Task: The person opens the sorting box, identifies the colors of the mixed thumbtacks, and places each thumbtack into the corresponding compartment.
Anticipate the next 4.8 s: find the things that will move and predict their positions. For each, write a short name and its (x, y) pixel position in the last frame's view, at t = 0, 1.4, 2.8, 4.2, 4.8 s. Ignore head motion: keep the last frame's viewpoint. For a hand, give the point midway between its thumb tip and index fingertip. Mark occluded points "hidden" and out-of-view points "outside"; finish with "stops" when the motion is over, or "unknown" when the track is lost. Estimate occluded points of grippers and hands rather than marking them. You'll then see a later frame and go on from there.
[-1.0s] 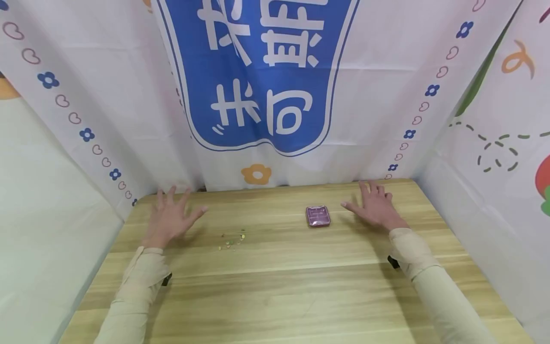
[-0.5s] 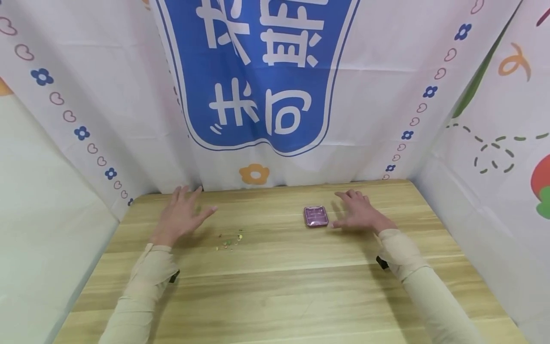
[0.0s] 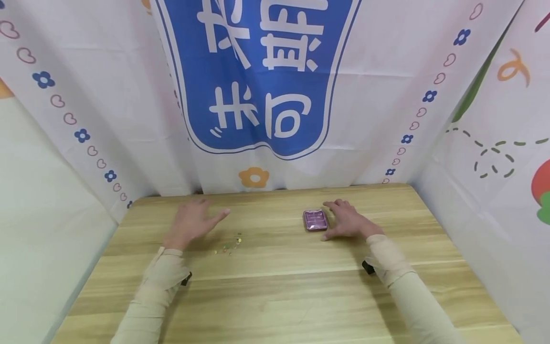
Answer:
purple sorting box with clear lid: (315, 221) (316, 220) (300, 233) (298, 238) (294, 237)
left hand: (213, 205) (245, 215) (295, 232) (286, 228) (285, 216)
right hand: (315, 220) (310, 222) (291, 236) (289, 241) (288, 241)

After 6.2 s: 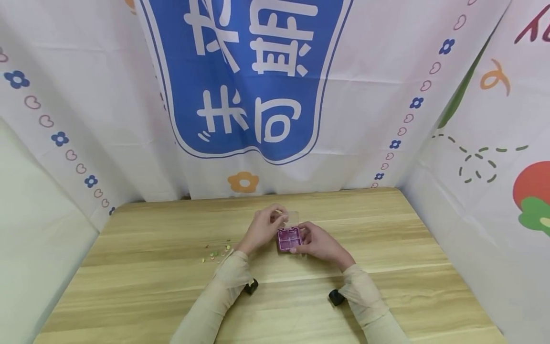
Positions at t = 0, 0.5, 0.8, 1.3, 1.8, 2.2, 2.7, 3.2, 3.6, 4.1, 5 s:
purple sorting box with clear lid: (289, 238) (287, 241) (285, 242) (273, 244) (267, 244) stops
left hand: (281, 216) (280, 218) (278, 219) (266, 221) (259, 222) (254, 220) (229, 218) (219, 231) (223, 240) stops
right hand: (287, 239) (286, 244) (284, 244) (273, 245) (266, 246) stops

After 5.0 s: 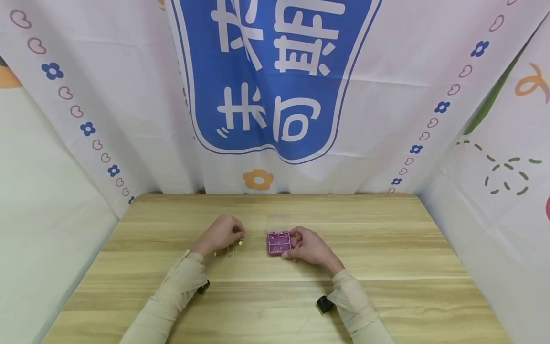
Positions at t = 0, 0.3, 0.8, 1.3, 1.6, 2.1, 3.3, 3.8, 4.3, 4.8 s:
left hand: (237, 235) (237, 234) (238, 233) (242, 232) (246, 229) (255, 229) (273, 234) stops

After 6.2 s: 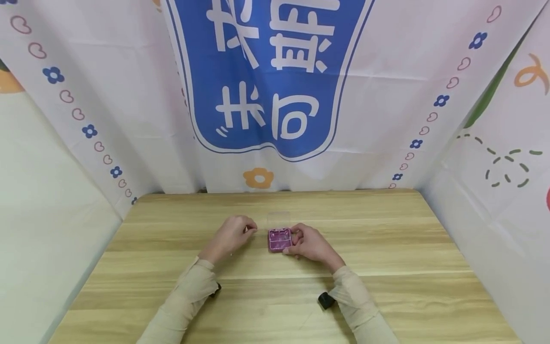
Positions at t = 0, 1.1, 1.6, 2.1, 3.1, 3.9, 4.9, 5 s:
left hand: (249, 230) (226, 238) (226, 244) (225, 246) (225, 243) (227, 240) (235, 236) (236, 236)

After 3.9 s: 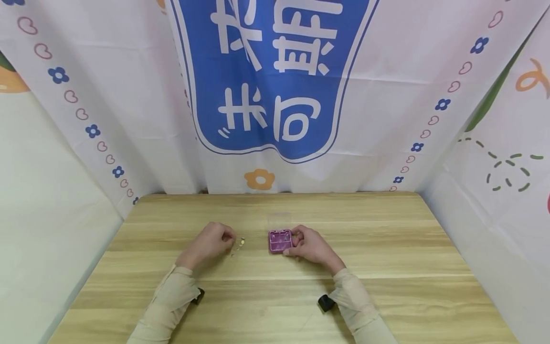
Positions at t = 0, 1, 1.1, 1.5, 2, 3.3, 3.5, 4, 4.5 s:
left hand: (227, 241) (236, 237) (236, 237) (243, 236) (247, 236) (271, 233) (273, 232) stops

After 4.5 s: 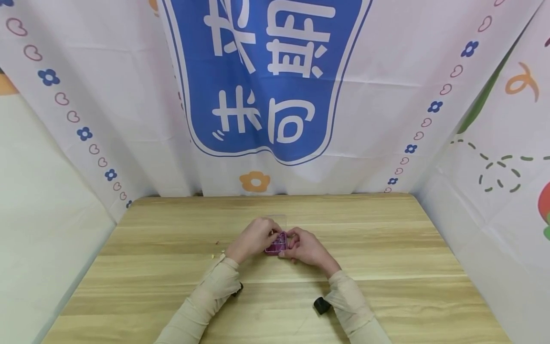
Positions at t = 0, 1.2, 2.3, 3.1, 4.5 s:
left hand: (273, 235) (256, 235) (225, 236) (221, 248) (219, 249)

